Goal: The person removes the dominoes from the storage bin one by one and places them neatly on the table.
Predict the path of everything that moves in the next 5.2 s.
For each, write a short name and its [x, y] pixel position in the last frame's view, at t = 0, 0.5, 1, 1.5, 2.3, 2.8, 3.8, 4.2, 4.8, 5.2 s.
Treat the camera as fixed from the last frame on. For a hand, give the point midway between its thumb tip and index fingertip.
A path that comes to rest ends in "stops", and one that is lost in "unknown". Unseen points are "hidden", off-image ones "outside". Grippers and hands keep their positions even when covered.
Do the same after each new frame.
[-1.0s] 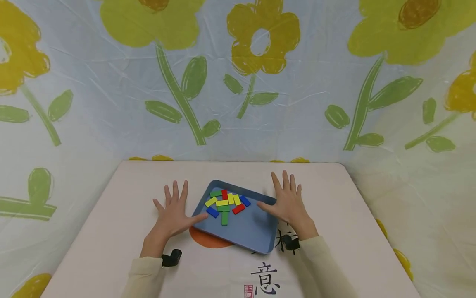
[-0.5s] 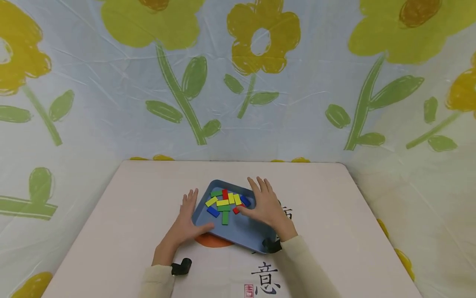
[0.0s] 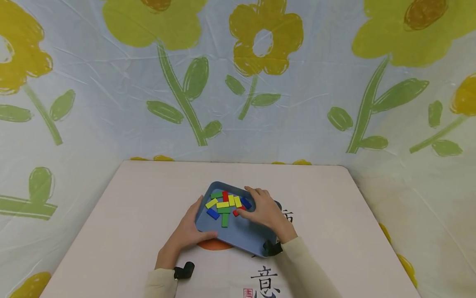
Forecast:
blue domino: [246, 203] [246, 203] [245, 205] [245, 206] [245, 208] [246, 210] [257, 205] [278, 193] [284, 196] [283, 197]
right hand: [241, 200] [241, 207] [245, 209] [244, 210] [244, 212] [245, 213] [257, 208] [278, 195] [285, 199] [284, 200]

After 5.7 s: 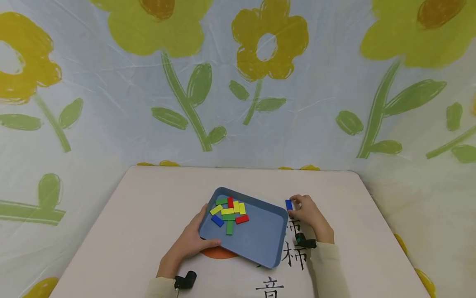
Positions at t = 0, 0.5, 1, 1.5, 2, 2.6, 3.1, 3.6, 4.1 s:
right hand: [290, 207] [290, 206] [290, 200] [273, 198] [251, 209] [244, 218] [253, 222] [252, 228] [249, 223]

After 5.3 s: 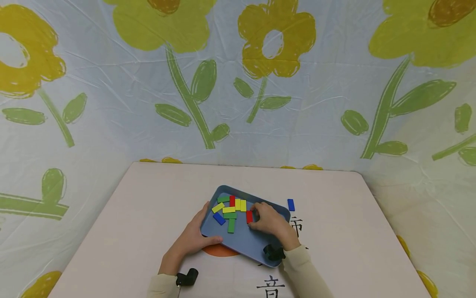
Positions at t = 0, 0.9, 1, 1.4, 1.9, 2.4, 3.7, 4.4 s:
red domino: [250, 217] [251, 215] [253, 214] [261, 209] [283, 198] [295, 200] [298, 204] [297, 205]
right hand: [250, 220] [250, 219] [251, 218] [261, 212] [283, 201] [296, 202] [299, 208] [291, 200]

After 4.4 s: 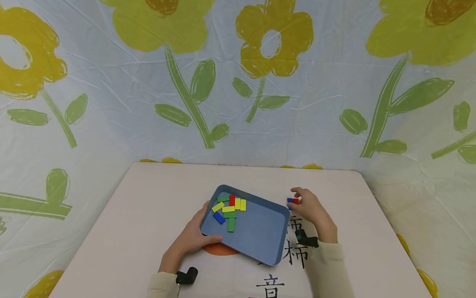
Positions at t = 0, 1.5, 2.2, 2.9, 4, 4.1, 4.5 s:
yellow domino: [243, 204] [243, 205] [248, 214] [247, 214] [251, 211] [253, 210] [268, 200]
right hand: [290, 198] [241, 216] [247, 218] [246, 217] [250, 216] [252, 214] [269, 203]

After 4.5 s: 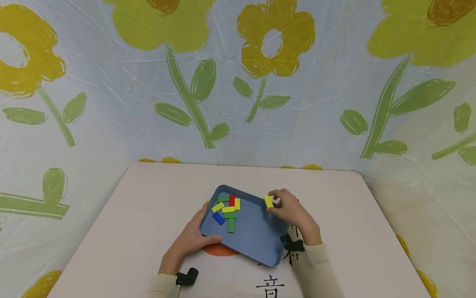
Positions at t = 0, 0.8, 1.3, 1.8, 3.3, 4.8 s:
yellow domino: [269, 201] [301, 200] [303, 203] stops
yellow domino: [237, 204] [237, 204] [237, 204] [237, 204] [237, 204] [241, 215]
right hand: [269, 204] [302, 203] [304, 206] [304, 207] [245, 206] [240, 218]

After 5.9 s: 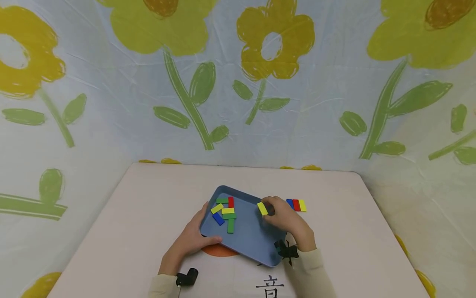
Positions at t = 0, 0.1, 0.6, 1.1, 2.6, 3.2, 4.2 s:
yellow domino: [263, 209] [266, 207] [288, 202] [300, 203] [310, 205] [309, 205] [307, 202]
right hand: [263, 212] [267, 210] [288, 204] [300, 204] [312, 208] [310, 208] [298, 198]

